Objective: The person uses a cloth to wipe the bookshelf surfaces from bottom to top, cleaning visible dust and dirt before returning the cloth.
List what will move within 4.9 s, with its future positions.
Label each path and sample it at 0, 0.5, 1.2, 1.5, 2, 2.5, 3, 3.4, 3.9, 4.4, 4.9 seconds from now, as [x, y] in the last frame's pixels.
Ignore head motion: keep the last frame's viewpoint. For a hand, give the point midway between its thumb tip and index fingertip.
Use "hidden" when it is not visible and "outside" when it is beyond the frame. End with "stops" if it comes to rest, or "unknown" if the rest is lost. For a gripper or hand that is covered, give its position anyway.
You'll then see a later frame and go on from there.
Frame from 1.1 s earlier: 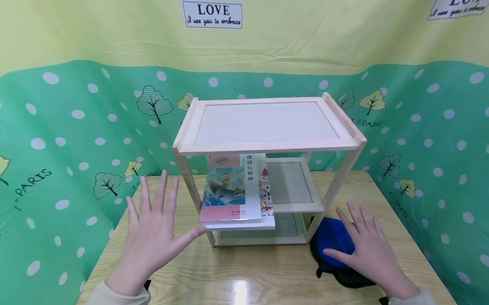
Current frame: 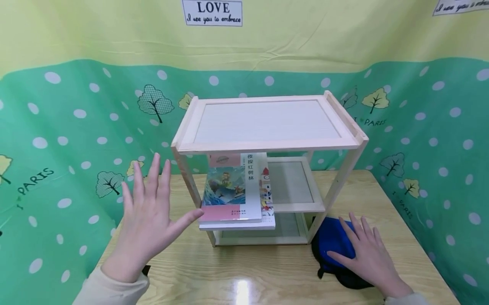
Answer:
left hand: [179, 187] [176, 184] [173, 166] [172, 158] [174, 146] [181, 139] [188, 139] [190, 142] stops
right hand: [334, 237] [333, 241] [332, 247] [329, 250] [327, 257] [328, 254] [333, 255] [334, 252] [335, 250] [341, 250] [347, 250]

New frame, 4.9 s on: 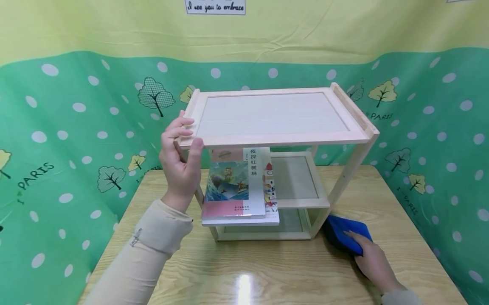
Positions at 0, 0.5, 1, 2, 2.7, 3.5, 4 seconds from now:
blue cloth with black edging: [349, 242] [350, 245] [344, 253] [329, 256] [323, 259] [311, 255] [303, 247]
right hand: [351, 246] [357, 254] [351, 264] [336, 268] [326, 269] [317, 267] [314, 257]

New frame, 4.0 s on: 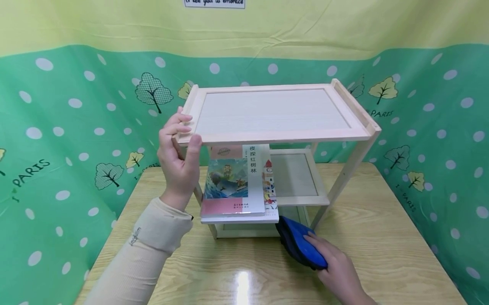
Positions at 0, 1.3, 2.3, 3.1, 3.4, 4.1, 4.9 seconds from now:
blue cloth with black edging: [303, 244] [292, 231] [289, 227] [289, 228] [288, 228] stops
right hand: [313, 254] [297, 236] [289, 233] [283, 238] [278, 239] stops

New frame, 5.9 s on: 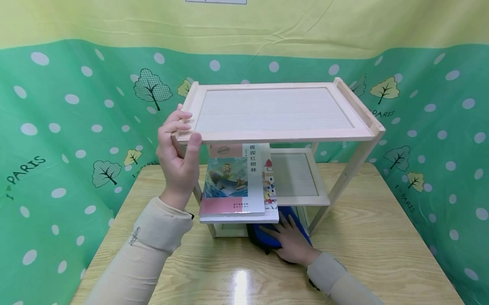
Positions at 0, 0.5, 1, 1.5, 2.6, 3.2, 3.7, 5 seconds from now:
blue cloth with black edging: [278, 229] [271, 229] [264, 230] [255, 232] [247, 231] [247, 231] [247, 231] [254, 232]
right hand: [265, 239] [257, 242] [250, 244] [243, 244] [230, 244] [230, 241] [232, 242] [244, 240]

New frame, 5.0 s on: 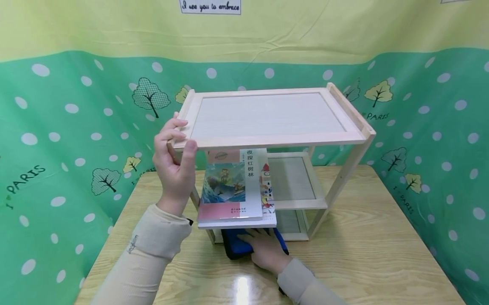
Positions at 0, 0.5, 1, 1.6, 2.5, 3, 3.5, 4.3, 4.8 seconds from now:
blue cloth with black edging: [253, 236] [261, 235] [269, 234] [273, 233] [278, 232] [282, 231] [282, 230] [285, 229] [285, 233]
right hand: [243, 245] [251, 245] [260, 244] [264, 242] [269, 242] [273, 240] [274, 240] [276, 239] [279, 243]

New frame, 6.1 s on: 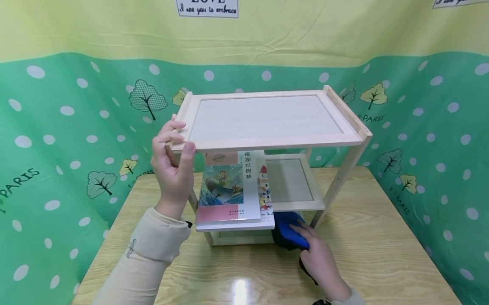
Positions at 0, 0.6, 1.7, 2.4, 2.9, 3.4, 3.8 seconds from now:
blue cloth with black edging: [294, 233] [298, 235] [313, 238] [316, 235] [307, 223] [300, 207] [296, 205]
right hand: [298, 240] [305, 242] [323, 247] [324, 240] [313, 224] [305, 208] [302, 211]

